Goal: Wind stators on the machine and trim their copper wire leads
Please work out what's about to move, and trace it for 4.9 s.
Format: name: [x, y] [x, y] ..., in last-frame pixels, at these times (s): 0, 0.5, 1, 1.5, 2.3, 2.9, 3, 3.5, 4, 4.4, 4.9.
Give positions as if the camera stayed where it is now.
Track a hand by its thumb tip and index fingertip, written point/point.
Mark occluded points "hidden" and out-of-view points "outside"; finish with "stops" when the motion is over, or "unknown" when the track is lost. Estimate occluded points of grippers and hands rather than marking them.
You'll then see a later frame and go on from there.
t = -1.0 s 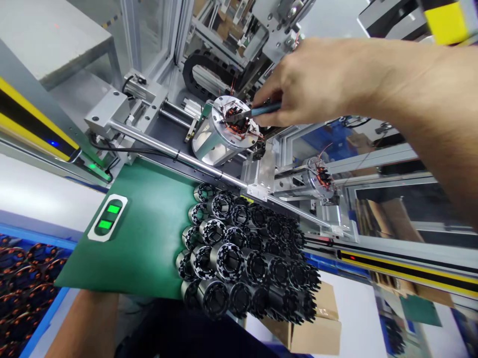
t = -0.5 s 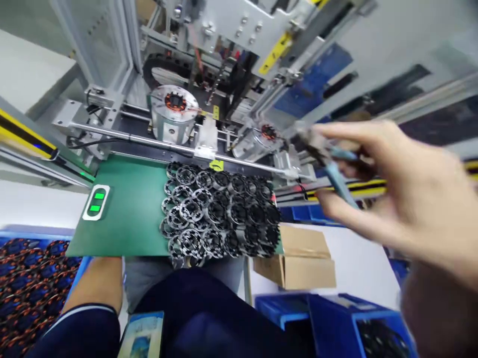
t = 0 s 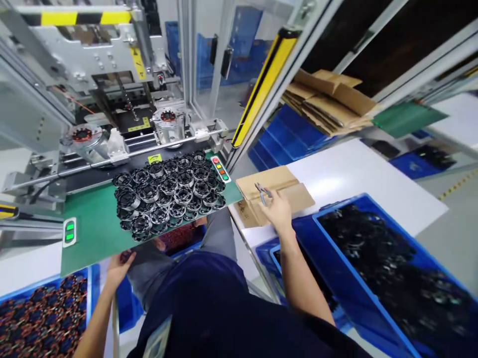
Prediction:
copper-wound stator: [82, 134] [82, 134] [85, 138] [25, 74] [90, 216] [89, 213] [90, 215] [93, 214] [91, 216] [88, 215] [81, 216]
copper-wound stator: [168, 116] [168, 116] [168, 122] [170, 121] [95, 224] [18, 270] outside outside [104, 214] stops
right hand: [261, 200]/[264, 189] [256, 174]/[256, 166] [168, 140]/[171, 132] [172, 141]/[175, 136] [104, 236]/[105, 226] outside/[9, 301] outside outside/[6, 295] [102, 221]/[109, 212] [99, 194]/[100, 185] [152, 203]/[154, 198]

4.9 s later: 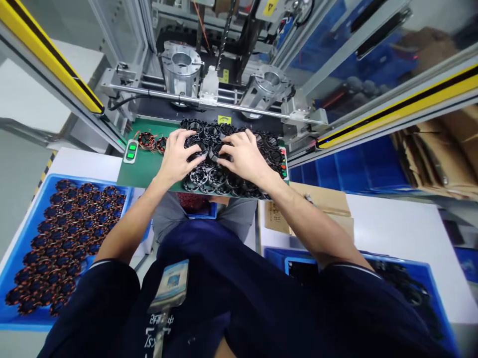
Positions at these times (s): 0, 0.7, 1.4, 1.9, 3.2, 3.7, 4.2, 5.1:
unwound silver and black stator: [221, 152] [252, 171] [272, 110] [283, 65] [274, 73] stops
unwound silver and black stator: [194, 149] [218, 176] [205, 162] [198, 151] [185, 154] [168, 147] [164, 142] [165, 31]
left hand: [204, 157]/[200, 153] [218, 194]/[204, 188] [198, 170]/[193, 171] [188, 163]/[181, 156] [178, 146]/[193, 146] [166, 146]/[177, 142] [162, 146]/[172, 138] [149, 161]/[146, 157]
right hand: [219, 160]/[218, 156] [254, 157]/[238, 146] [268, 115]/[271, 91] [278, 80]/[281, 69] unknown

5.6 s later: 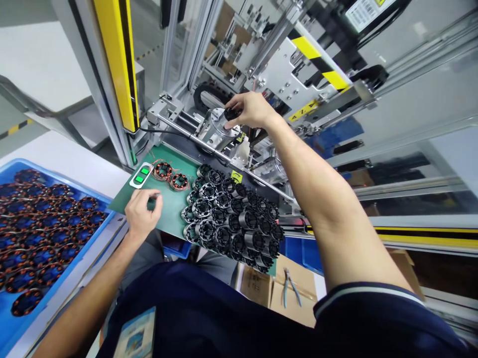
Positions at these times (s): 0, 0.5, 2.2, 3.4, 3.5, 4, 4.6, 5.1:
left hand: [158, 195]/[159, 195] [158, 195]/[160, 199] [158, 194]/[160, 196] [166, 195]/[162, 196] [167, 195]/[164, 196] [167, 197]/[163, 194] [225, 245]/[224, 234] [251, 242]/[252, 233]
right hand: [219, 129]/[224, 110] [220, 131]/[225, 112] [199, 79]/[202, 98] [330, 205]/[317, 193] [309, 235]/[297, 225] [279, 254]/[272, 243] [280, 254]/[278, 242] [267, 248]/[270, 246]

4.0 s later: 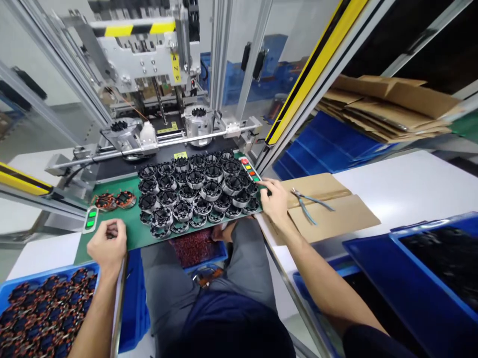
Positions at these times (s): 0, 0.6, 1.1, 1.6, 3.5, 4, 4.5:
left hand: [120, 220]/[119, 221] [166, 217]/[160, 209] [213, 197]/[208, 190] [214, 196]/[207, 190] [208, 259]/[205, 251] [212, 261]/[208, 252] [215, 263]/[211, 252]
right hand: [264, 187]/[253, 184] [262, 186]/[254, 178] [228, 191]/[230, 186] [224, 193]/[228, 173] [265, 195]/[254, 191] [266, 194]/[256, 191] unknown

